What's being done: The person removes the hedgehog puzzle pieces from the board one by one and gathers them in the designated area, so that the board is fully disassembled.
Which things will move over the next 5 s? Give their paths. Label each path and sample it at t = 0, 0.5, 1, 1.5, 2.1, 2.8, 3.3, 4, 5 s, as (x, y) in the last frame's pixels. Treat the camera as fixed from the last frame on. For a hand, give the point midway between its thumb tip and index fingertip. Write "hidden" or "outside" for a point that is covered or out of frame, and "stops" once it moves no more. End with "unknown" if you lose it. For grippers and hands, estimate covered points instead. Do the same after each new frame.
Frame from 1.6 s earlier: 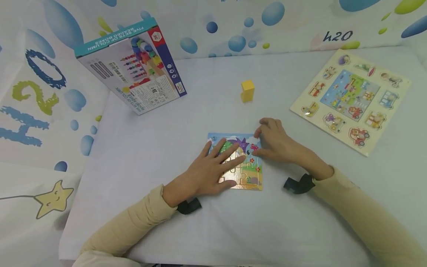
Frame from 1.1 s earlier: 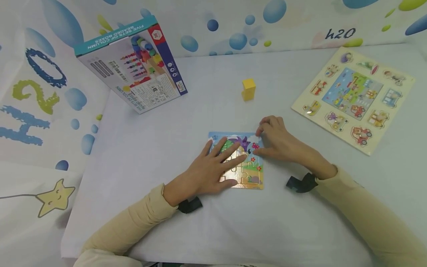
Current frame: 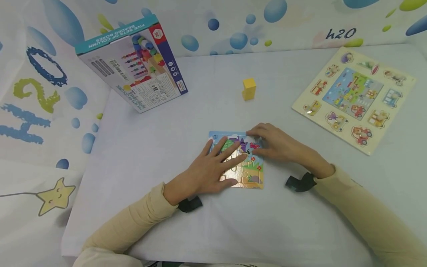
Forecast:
puzzle piece with pink butterfly: (252, 143) (250, 144) (251, 144) (252, 145) (303, 143) (321, 143) stops
right hand: (245, 144) (244, 145) (249, 147) (251, 146) (302, 144) (322, 145) (321, 144) (254, 145) (240, 145)

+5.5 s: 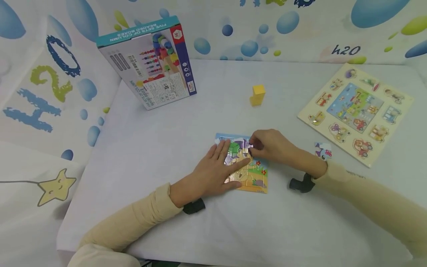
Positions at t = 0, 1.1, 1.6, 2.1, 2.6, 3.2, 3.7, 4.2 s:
puzzle piece with purple hedgehog spikes: (241, 145) (243, 144) (266, 142) (300, 144) (304, 147) (303, 148) (303, 148) hidden
right hand: (246, 149) (247, 146) (271, 144) (303, 147) (305, 150) (305, 151) (305, 149) (268, 144)

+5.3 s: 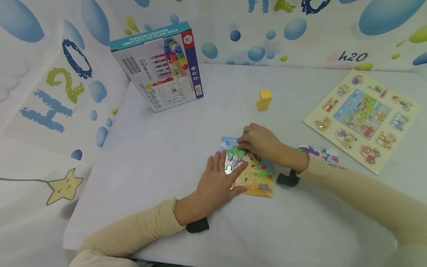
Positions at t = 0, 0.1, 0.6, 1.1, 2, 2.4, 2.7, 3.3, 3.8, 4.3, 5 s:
puzzle piece with sky and green treetop: (232, 147) (232, 147) (232, 147) (237, 144) (279, 144) (279, 146) stops
left hand: (241, 175) (240, 175) (241, 176) (241, 176) (237, 177) (229, 177) (229, 177) (229, 176) (230, 177) (247, 193) (246, 194)
right hand: (233, 146) (234, 146) (233, 146) (239, 140) (280, 140) (281, 143) (281, 145) (282, 145) (275, 149) (252, 166) (251, 171)

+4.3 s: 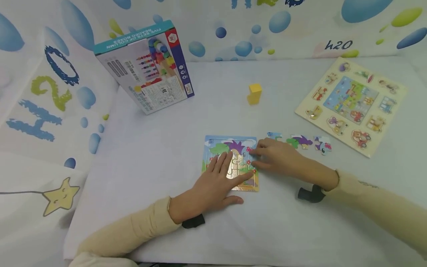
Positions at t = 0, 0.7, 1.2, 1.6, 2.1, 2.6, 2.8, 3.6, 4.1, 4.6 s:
puzzle piece with hedgehog smile and red flower: (246, 163) (246, 163) (246, 163) (242, 162) (240, 160) (241, 160) (244, 160) (318, 163) (328, 167) (328, 167)
right hand: (247, 160) (246, 165) (246, 164) (246, 158) (243, 160) (244, 162) (247, 162) (316, 168) (326, 171) (327, 170)

